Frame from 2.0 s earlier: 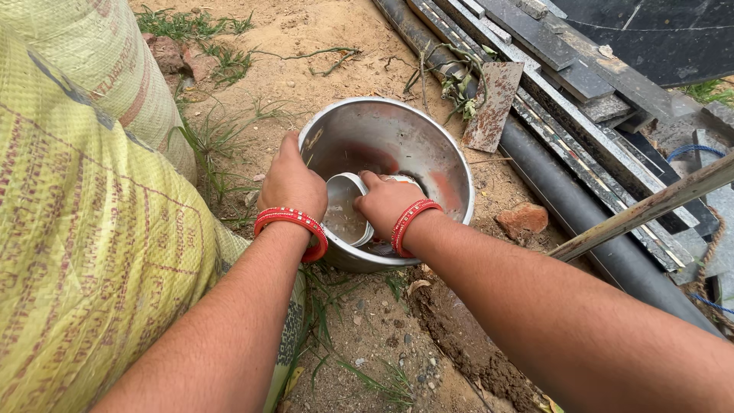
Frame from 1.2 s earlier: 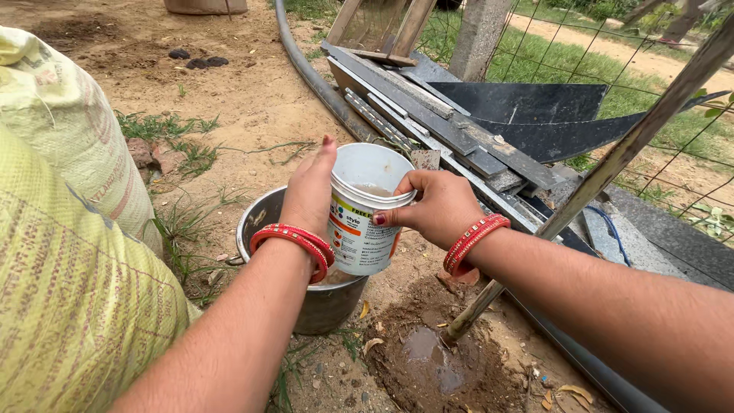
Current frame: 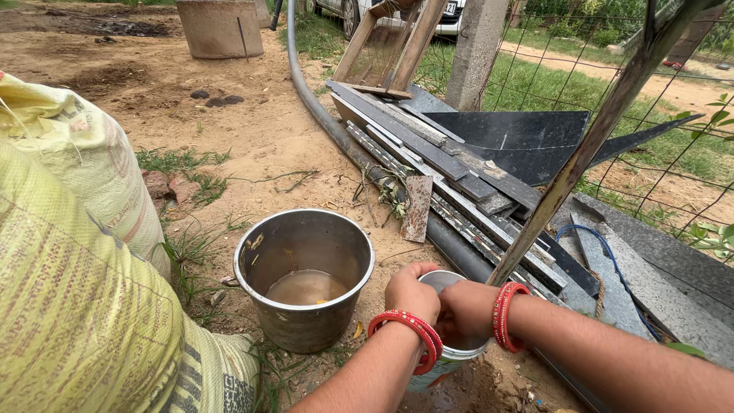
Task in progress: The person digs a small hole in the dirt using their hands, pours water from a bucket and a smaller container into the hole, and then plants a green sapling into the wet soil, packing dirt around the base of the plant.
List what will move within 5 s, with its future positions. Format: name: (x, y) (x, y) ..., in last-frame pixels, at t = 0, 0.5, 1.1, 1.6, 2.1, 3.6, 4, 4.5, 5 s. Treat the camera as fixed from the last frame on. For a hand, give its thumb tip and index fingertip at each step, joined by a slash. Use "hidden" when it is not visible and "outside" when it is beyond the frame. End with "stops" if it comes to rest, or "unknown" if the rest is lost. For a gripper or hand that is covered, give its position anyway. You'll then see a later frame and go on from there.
white plastic tub with orange label: (442, 327) (449, 365) (517, 404) outside (519, 403) (328, 266) (337, 274) (325, 289) (311, 280)
left hand: (429, 296)/(436, 269) (423, 326)/(430, 302) (462, 376)/(470, 368) (452, 388)/(457, 385) (447, 363)/(456, 363) (302, 264)/(304, 252) (306, 278)/(306, 264) (313, 270)/(318, 259) (413, 351)/(418, 346)
right hand: (443, 332)/(439, 328) (481, 379)/(485, 361) (501, 405)/(516, 382) (501, 410)/(522, 388) (505, 408)/(520, 380) (363, 277)/(348, 279) (360, 284)/(353, 284) (394, 313)/(389, 312) (465, 380)/(454, 371)

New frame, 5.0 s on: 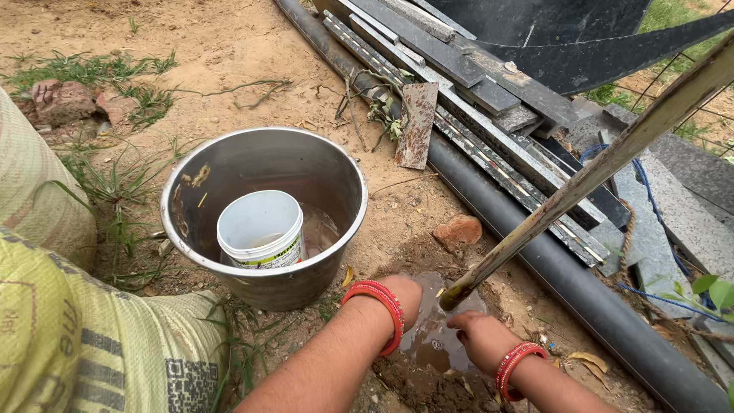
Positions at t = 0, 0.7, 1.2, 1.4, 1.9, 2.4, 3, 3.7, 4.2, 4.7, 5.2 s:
left hand: (403, 313)/(408, 305) (421, 286)/(436, 274) (421, 269)/(432, 261) (423, 279)/(433, 263) (427, 286)/(438, 277) (418, 303)/(428, 297) (423, 372)/(427, 364) outside/(491, 374) (476, 385)/(489, 362) (451, 370)/(476, 357) (395, 386)/(427, 398)
right hand: (463, 335)/(450, 325) (458, 304)/(442, 293) (453, 283)/(441, 261) (447, 291)/(435, 262) (452, 296)/(442, 287) (458, 327)/(455, 315) (444, 353)/(447, 357) (521, 377)/(497, 357) (516, 343)/(512, 331) (516, 351)/(503, 342) (453, 395)/(451, 377)

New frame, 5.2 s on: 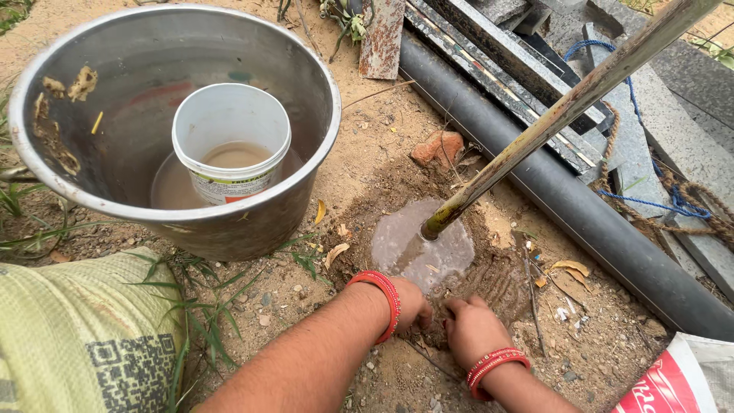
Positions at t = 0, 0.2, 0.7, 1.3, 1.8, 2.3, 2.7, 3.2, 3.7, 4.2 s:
left hand: (392, 322)/(425, 328) (366, 319)/(384, 324) (346, 274)/(359, 265) (357, 238)/(366, 231) (330, 228)/(340, 204) (329, 231)/(337, 203) (334, 223)/(338, 200) (329, 226)/(339, 202) (356, 192)/(364, 174) (353, 201)/(365, 182)
right hand: (452, 322)/(447, 305) (419, 326)/(415, 309) (385, 319)/(365, 307) (422, 262)/(423, 247) (388, 262)/(413, 252) (364, 224)/(376, 212) (370, 242)/(351, 219) (375, 198)/(369, 184) (392, 237)/(412, 218) (400, 191)/(411, 174)

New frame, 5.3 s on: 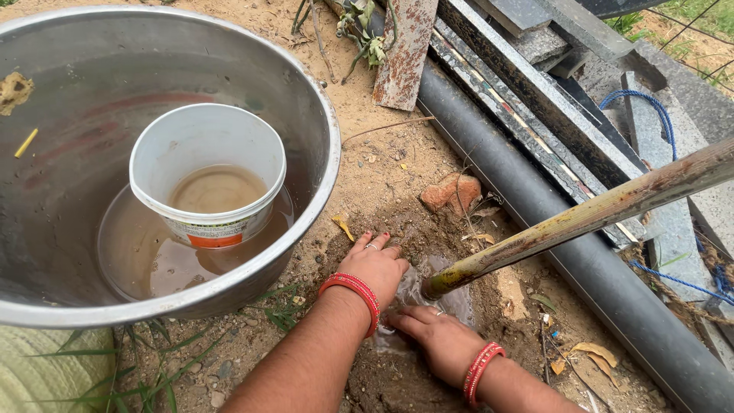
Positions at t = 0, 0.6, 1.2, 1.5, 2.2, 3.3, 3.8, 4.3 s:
left hand: (393, 277)/(402, 264) (409, 281)/(418, 260) (407, 293)/(417, 276) (403, 308)/(409, 293) (409, 320)/(400, 304) (371, 253)/(373, 249) (395, 286)/(409, 273) (396, 295)/(414, 266)
right hand: (424, 341)/(395, 321) (448, 275)/(420, 264) (444, 298)/(436, 282) (441, 326)/(465, 308) (398, 323)/(415, 304) (402, 281)/(385, 241) (496, 293)/(480, 275) (475, 287)/(464, 279)

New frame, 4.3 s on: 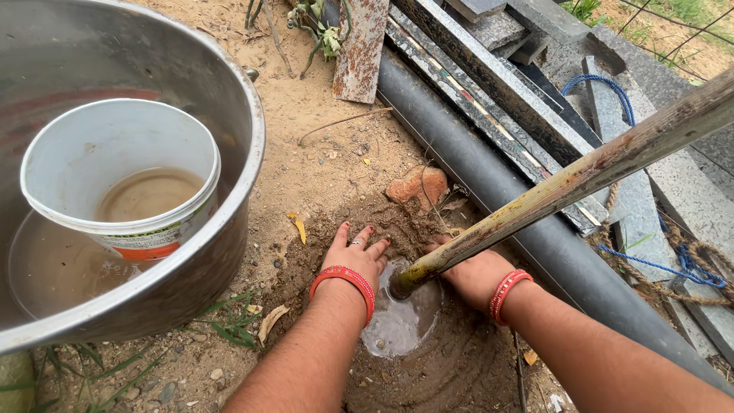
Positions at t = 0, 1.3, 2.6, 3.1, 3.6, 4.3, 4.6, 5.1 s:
left hand: (366, 289)/(384, 258) (347, 289)/(357, 262) (325, 280)/(339, 260) (332, 292)/(343, 281) (340, 380)/(346, 354) outside/(439, 382) (414, 331)/(420, 328) (131, 95)/(168, 87)
right hand: (447, 275)/(437, 268) (422, 334)/(411, 315) (337, 311)/(337, 271) (387, 314)/(371, 290) (374, 379)/(377, 354) (506, 348)/(475, 325) (446, 329)/(445, 321) (300, 141)/(293, 143)

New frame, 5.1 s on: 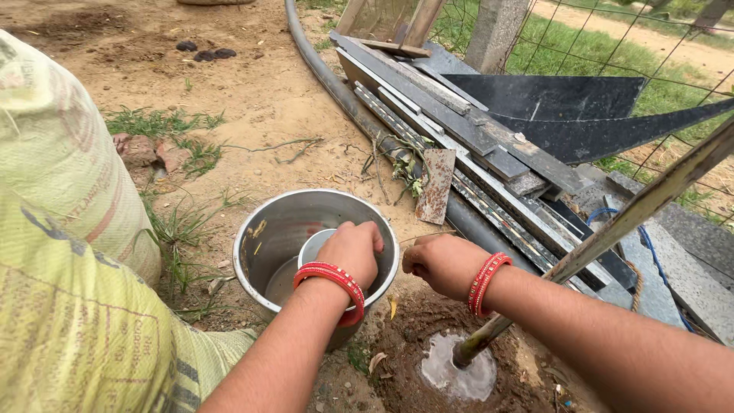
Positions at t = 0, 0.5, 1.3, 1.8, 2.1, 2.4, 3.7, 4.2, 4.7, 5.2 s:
white plastic tub with orange label: (325, 257) (339, 265) (346, 271) (396, 202) (473, 272) (555, 367) (506, 381) (431, 360) (425, 368) (413, 334)
left hand: (365, 253)/(374, 250) (314, 268)/(315, 246) (318, 259)/(305, 243) (367, 179)/(356, 162) (432, 211)/(417, 230) (472, 301)/(491, 295) (469, 336)/(499, 331) (465, 318)/(463, 317) (501, 370)/(486, 347) (502, 387)/(500, 358)
right hand: (416, 271)/(412, 271) (366, 278)/(357, 267) (375, 295)/(367, 275) (417, 236)/(424, 217) (502, 265)/(511, 243) (540, 352)/(546, 321) (505, 352)/(510, 340) (485, 319)/(480, 325) (468, 340)/(461, 336) (460, 349)/(455, 349)

